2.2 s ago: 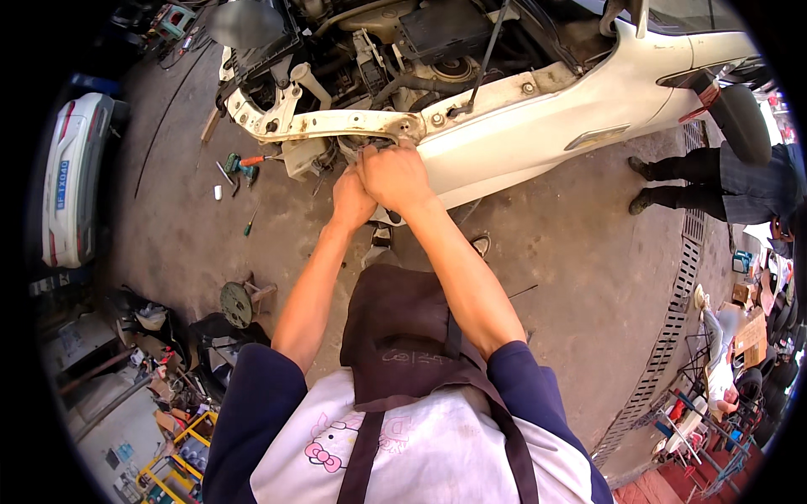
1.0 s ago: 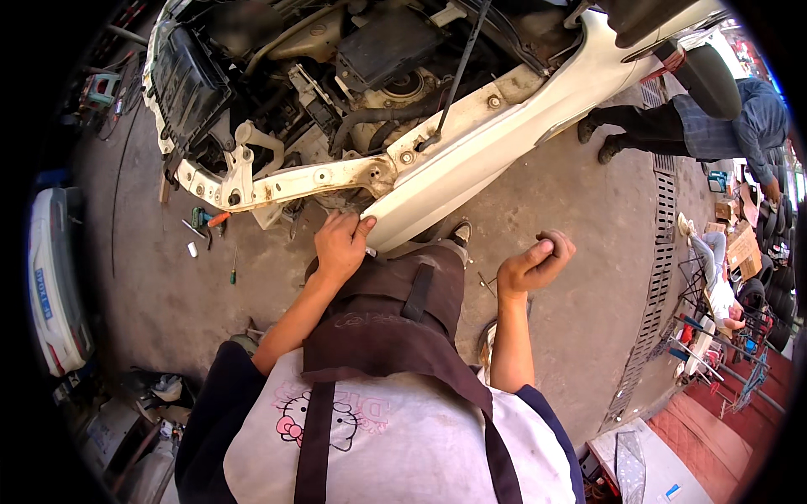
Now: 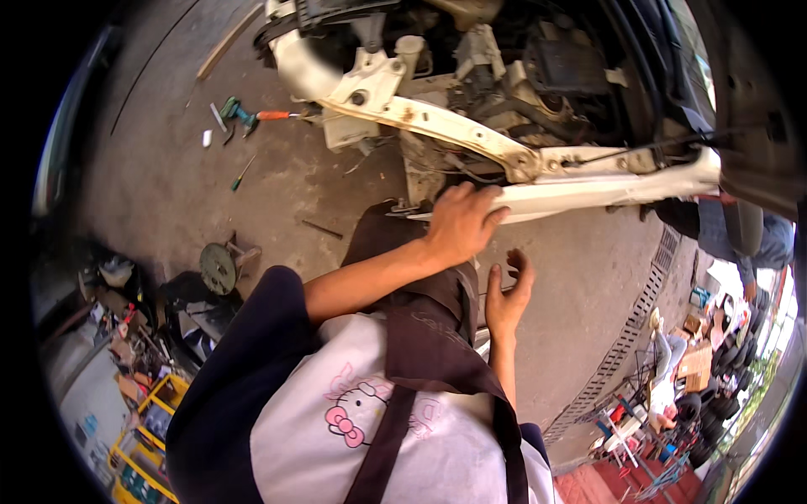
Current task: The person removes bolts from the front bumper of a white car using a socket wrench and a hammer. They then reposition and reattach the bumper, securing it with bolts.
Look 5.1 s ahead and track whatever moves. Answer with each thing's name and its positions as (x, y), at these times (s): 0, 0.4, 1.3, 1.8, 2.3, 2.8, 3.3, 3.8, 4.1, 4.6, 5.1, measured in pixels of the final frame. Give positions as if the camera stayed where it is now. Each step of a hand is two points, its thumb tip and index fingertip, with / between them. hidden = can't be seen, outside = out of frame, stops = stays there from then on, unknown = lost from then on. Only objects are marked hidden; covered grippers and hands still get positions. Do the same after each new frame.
claw hammer with metal handle: (221, 122) (221, 122) (221, 122) (221, 122) (221, 122) (221, 122) (217, 123) (151, 189) (138, 202) (189, 271) (368, 398)
ratchet socket wrench: (449, 239) (467, 261) (309, 284) (251, 275) (272, 286) (257, 285) (254, 297) hidden hidden hidden hidden
left hand: (507, 212)/(497, 195) (434, 241)/(432, 246) (277, 301)/(280, 298) (218, 284)/(220, 281) (230, 288)/(230, 287) (212, 263)/(212, 268) (212, 257)/(208, 262) (154, 204)/(162, 205) (129, 207)/(142, 210) (181, 237)/(186, 251) (389, 326)/(388, 347)
right hand: (497, 266)/(516, 251) (429, 284)/(432, 279) (482, 308)/(479, 310) (273, 251)/(280, 246) (233, 192)/(242, 191) (218, 146)/(224, 145) (235, 133)/(232, 126) (155, 200)/(168, 199) (130, 215)/(140, 216) (187, 287)/(200, 272) (354, 391)/(368, 389)

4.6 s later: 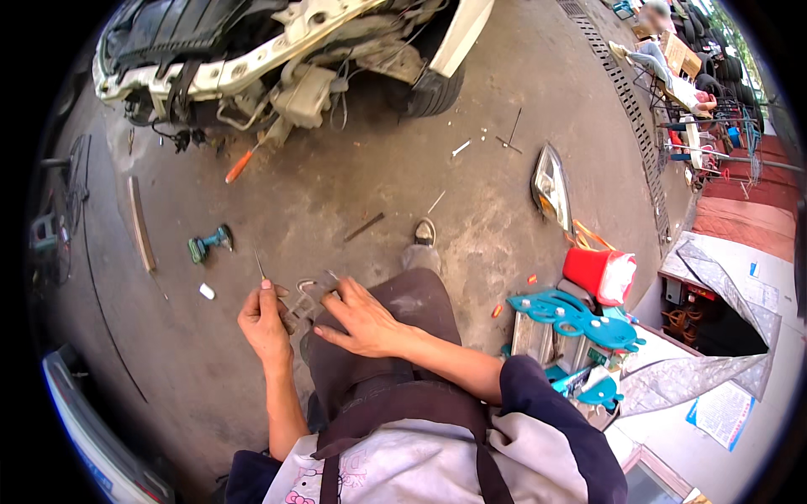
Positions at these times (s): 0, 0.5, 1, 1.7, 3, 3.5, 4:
claw hammer with metal handle: (309, 302) (573, 152) outside outside outside outside outside
left hand: (266, 283)/(285, 296) (525, 62)/(541, 88) outside/(453, 5) outside/(454, 1) outside/(451, 2) stops
right hand: (324, 329)/(319, 297) (560, 181)/(561, 181) outside outside outside outside outside

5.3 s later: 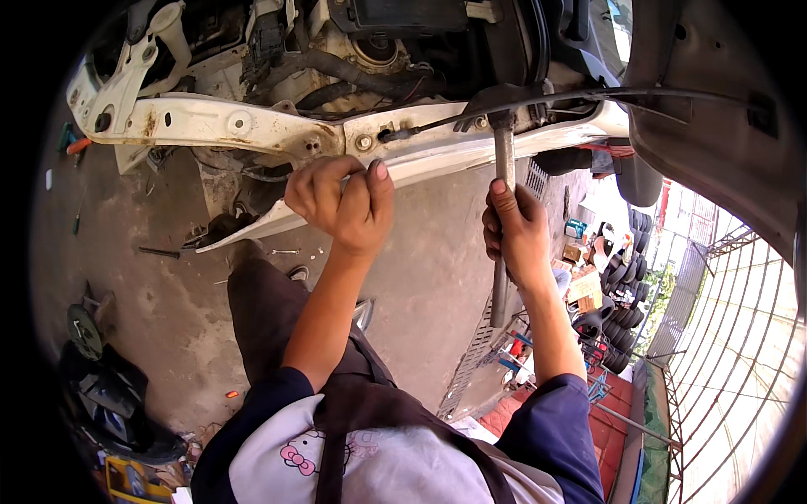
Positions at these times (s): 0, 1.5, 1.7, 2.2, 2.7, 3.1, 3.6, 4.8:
claw hammer with metal handle: (504, 174) (561, 131) (529, 168) (532, 159) (536, 131) (519, 178) (516, 224) (525, 155)
left hand: (364, 158)/(356, 181) (353, 138)/(355, 165) (355, 137)/(357, 164) (356, 138)/(358, 165) (359, 140)/(362, 168) (366, 141)/(367, 158) (343, 171)/(348, 187) (258, 165)/(277, 203)
right hand: (500, 177)/(494, 208) (561, 124)/(555, 165) (530, 159)/(535, 196) (525, 155)/(531, 193) (537, 123)/(535, 166) (517, 178)/(513, 214) (481, 245)/(475, 252) (495, 172)/(480, 194)

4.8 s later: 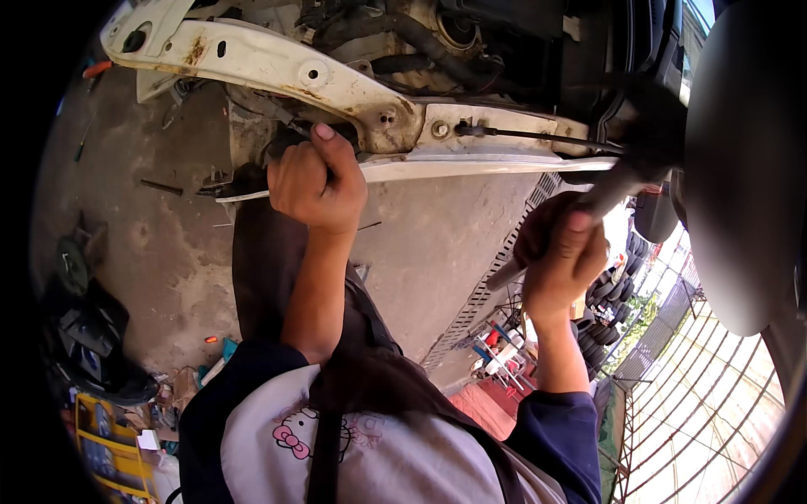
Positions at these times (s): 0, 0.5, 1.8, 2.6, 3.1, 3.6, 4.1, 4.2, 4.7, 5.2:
claw hammer with metal handle: (603, 197) (494, 207) (465, 283) (497, 176) (435, 244) (376, 246) (361, 224) stops
left hand: (318, 122)/(330, 168) (319, 117)/(331, 160) (320, 124)/(318, 151) (316, 125)/(321, 152) (321, 124)/(319, 136) (353, 101)/(333, 113) (347, 110)/(338, 137) (347, 106)/(340, 136) (337, 102)/(330, 122) (332, 94)/(330, 124)
right hand: (578, 207)/(548, 215) (484, 213)/(490, 235) (465, 313)/(441, 317) (485, 216)/(466, 242) (440, 268)/(419, 274) (380, 249)/(381, 248) (557, 218)/(560, 208) (565, 155)/(563, 148) (550, 200)/(542, 183) (526, 224)/(519, 212)

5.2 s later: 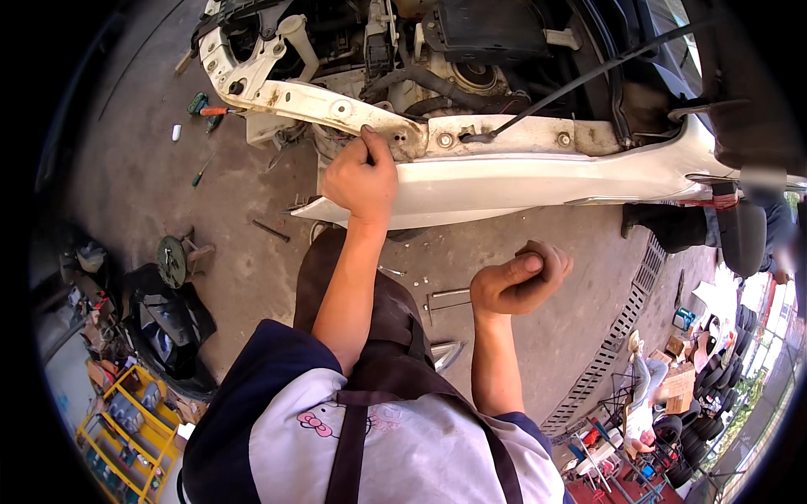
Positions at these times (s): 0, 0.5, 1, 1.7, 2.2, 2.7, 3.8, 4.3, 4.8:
left hand: (369, 128)/(374, 154) (383, 119)/(382, 140) (384, 123)/(379, 140) (403, 120)/(402, 140) (427, 135)/(418, 130) (409, 158)/(399, 140) (202, 274)/(204, 266) (188, 287)/(191, 284) (177, 250)/(178, 249)
right hand: (547, 225)/(541, 217) (532, 115)/(533, 116) (571, 122)/(570, 121) (432, 378)/(431, 380) (349, 395)/(345, 396) (341, 394)/(337, 395) (308, 279)/(307, 281) (308, 346)/(314, 349) (267, 389)/(276, 394)

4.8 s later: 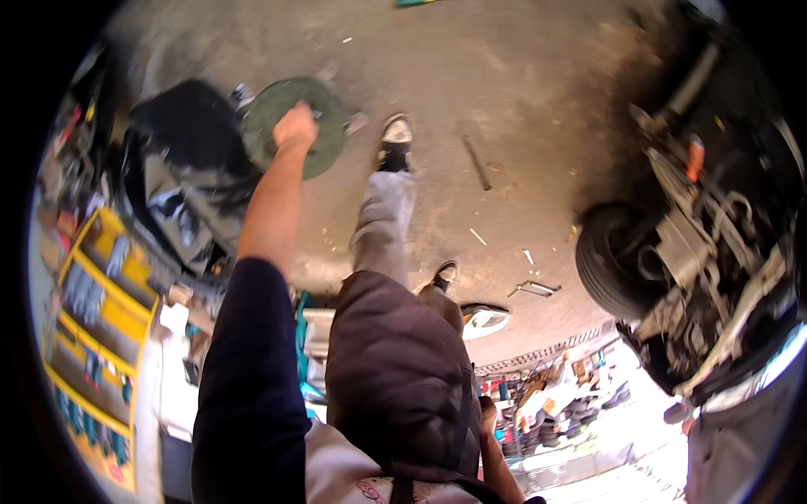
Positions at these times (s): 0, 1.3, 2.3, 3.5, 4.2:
ratchet socket wrench: (310, 116) (580, 423) (683, 389) (682, 386) (680, 382)
left hand: (306, 121)/(302, 116) (621, 399)/(632, 392) (673, 376)/(683, 369) (673, 375)/(683, 368) (673, 375)/(688, 373)
right hand: (476, 400)/(476, 399) (593, 412)/(587, 405) (680, 384)/(688, 380) (677, 382)/(687, 377) (675, 377)/(689, 372)

